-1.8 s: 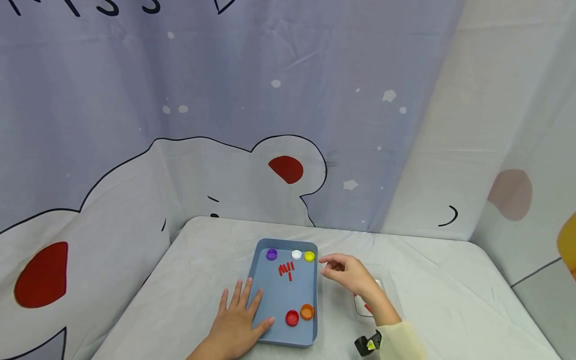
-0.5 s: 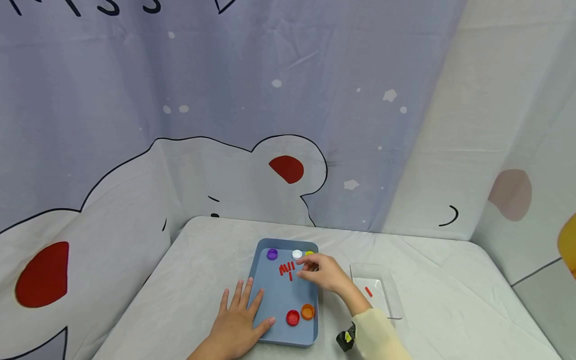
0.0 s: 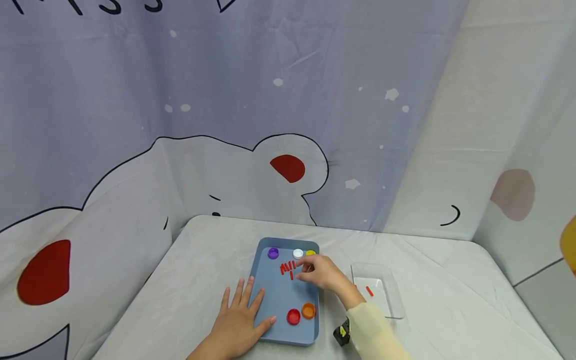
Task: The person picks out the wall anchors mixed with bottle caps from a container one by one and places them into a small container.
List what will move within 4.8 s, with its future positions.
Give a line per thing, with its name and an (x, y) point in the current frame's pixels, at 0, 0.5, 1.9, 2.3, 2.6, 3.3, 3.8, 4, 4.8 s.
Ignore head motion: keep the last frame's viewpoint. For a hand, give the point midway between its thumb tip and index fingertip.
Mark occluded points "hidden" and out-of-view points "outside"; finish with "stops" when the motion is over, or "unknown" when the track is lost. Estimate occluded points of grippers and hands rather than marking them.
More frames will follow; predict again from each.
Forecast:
red wall anchor: (292, 276) (292, 276) (291, 276) (291, 276) (293, 276) (301, 271) (310, 274) (315, 275) (339, 273)
right hand: (293, 271) (289, 274) (288, 276) (288, 276) (289, 277) (298, 273) (306, 275) (310, 275) (333, 274)

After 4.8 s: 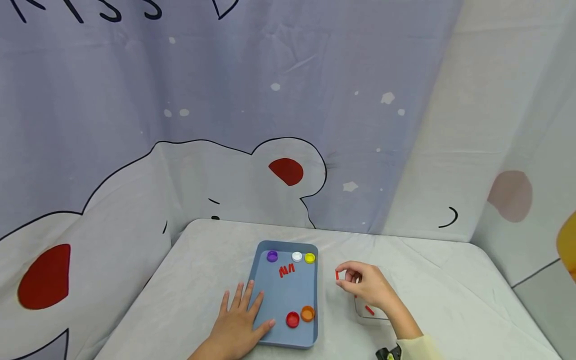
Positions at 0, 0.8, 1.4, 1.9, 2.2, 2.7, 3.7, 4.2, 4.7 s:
red wall anchor: (337, 275) (361, 276) (368, 279) (362, 294) (362, 294) (362, 294) hidden hidden hidden
right hand: (332, 277) (356, 277) (364, 280) (357, 275) (346, 273) (330, 268) (305, 261) (296, 260) (292, 265)

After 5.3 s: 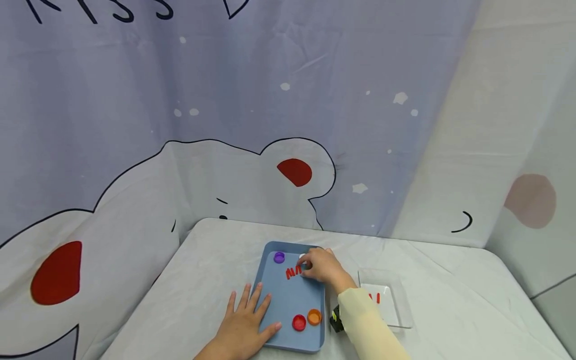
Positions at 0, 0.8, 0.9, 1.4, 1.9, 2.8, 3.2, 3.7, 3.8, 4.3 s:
red wall anchor: (300, 269) (300, 270) (300, 270) (300, 268) (300, 264) (316, 269) (328, 271) (347, 276) (351, 279) (367, 284)
right hand: (296, 268) (296, 269) (296, 269) (297, 268) (297, 264) (312, 268) (325, 271) (343, 276) (346, 277) (363, 284)

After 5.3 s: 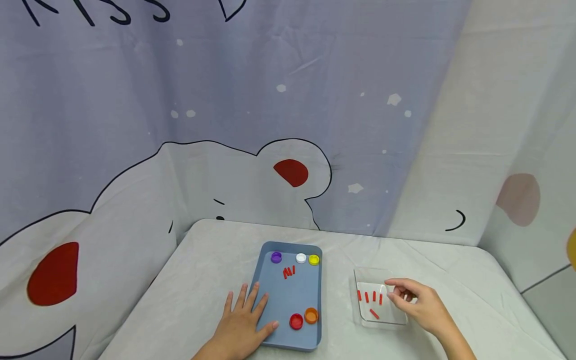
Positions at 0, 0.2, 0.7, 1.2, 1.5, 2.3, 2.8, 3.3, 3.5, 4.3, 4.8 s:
right hand: (382, 288) (384, 287) (367, 282) (344, 274) (330, 271) (297, 264) (291, 269) stops

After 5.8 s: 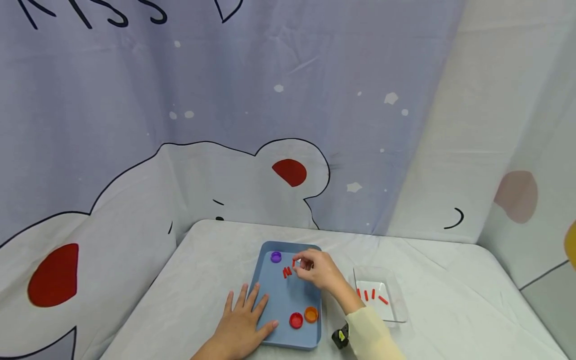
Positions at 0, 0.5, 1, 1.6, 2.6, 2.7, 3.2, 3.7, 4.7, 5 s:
red wall anchor: (293, 264) (301, 270) (315, 272) (333, 272) (363, 274) (365, 274) (370, 273) (373, 271) hidden hidden
right hand: (291, 264) (298, 271) (311, 273) (330, 273) (359, 273) (360, 273) (367, 274) (369, 271) (355, 266) (346, 265)

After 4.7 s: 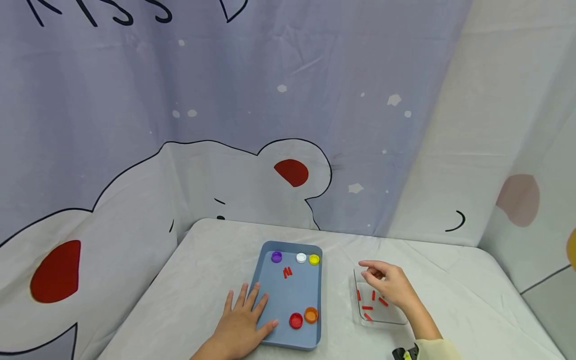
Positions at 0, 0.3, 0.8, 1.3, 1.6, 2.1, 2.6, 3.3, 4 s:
right hand: (356, 267) (347, 266) (335, 263) (321, 263) (313, 264) (301, 263) (291, 265) (287, 270) (286, 272)

